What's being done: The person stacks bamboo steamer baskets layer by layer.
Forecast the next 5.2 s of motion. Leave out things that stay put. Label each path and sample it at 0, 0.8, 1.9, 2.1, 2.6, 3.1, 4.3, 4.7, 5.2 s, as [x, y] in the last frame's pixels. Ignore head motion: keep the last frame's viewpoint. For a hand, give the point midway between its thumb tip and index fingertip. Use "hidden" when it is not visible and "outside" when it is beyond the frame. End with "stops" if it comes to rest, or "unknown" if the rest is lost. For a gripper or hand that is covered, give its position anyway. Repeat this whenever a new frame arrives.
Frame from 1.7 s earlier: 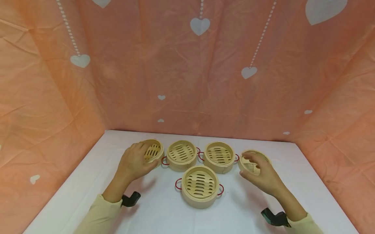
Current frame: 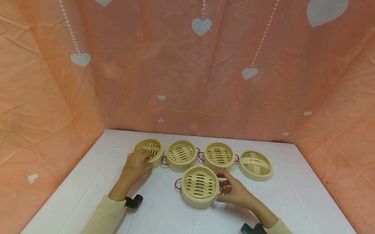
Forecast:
bamboo steamer basket with red handles: [148, 153] [147, 152] [145, 149] [147, 148] [154, 146] [157, 146] [176, 155] [183, 160] [187, 163]
left hand: [149, 161] [149, 161] [145, 159] [146, 158] [152, 158] [155, 159] [170, 170] [177, 175] [181, 178]

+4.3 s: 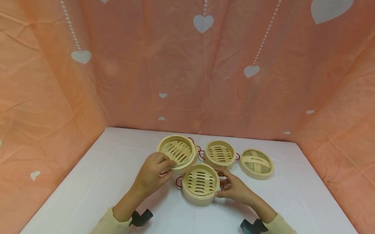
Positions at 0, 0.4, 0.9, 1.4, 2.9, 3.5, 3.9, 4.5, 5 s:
bamboo steamer basket with red handles: [177, 153] [183, 158] [188, 161] [190, 164] [200, 172] [201, 174] stops
left hand: [170, 169] [178, 173] [181, 176] [183, 179] [192, 186] [194, 187] [195, 188] [196, 190] [194, 185]

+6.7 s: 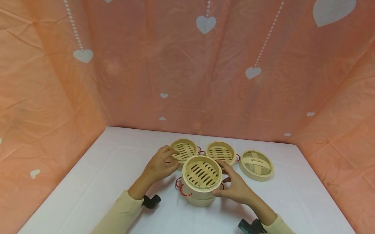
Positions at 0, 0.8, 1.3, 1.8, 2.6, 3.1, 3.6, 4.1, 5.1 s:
bamboo steamer basket with red handles: [183, 152] [183, 152] [184, 152] [183, 152] [182, 152] [180, 152] [178, 151] [175, 148] [174, 143]
left hand: [175, 159] [176, 161] [176, 163] [175, 163] [175, 162] [172, 161] [170, 161] [168, 158] [167, 154]

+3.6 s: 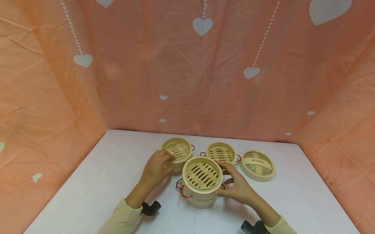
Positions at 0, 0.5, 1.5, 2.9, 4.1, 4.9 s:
bamboo steamer basket with red handles: [177, 153] [174, 150] [173, 145] [186, 149] [201, 158] [203, 166]
left hand: [170, 163] [168, 160] [166, 156] [179, 162] [192, 172] [194, 179]

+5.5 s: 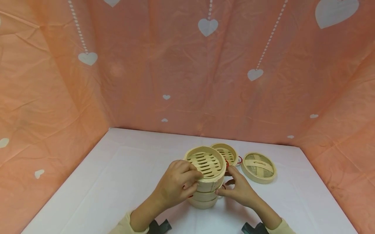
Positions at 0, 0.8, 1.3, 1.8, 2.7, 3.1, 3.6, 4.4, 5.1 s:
left hand: [197, 180] [198, 183] [198, 184] [188, 170] [190, 167] stops
right hand: [214, 179] [215, 178] [215, 177] [221, 175] [227, 169] [223, 168] [223, 169] [222, 168] [220, 167]

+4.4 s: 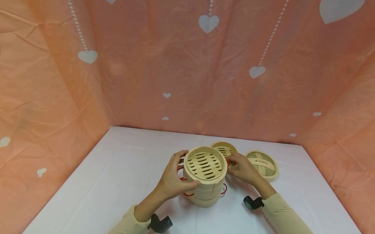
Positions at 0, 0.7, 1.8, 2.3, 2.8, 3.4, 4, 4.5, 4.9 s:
bamboo steamer basket with red handles: [225, 153] [224, 151] [233, 144] [237, 139] [236, 141] [239, 139] [237, 138] [227, 141] [219, 146]
right hand: [223, 166] [222, 166] [233, 153] [238, 147] [238, 150] [241, 150] [239, 149] [231, 154] [224, 159]

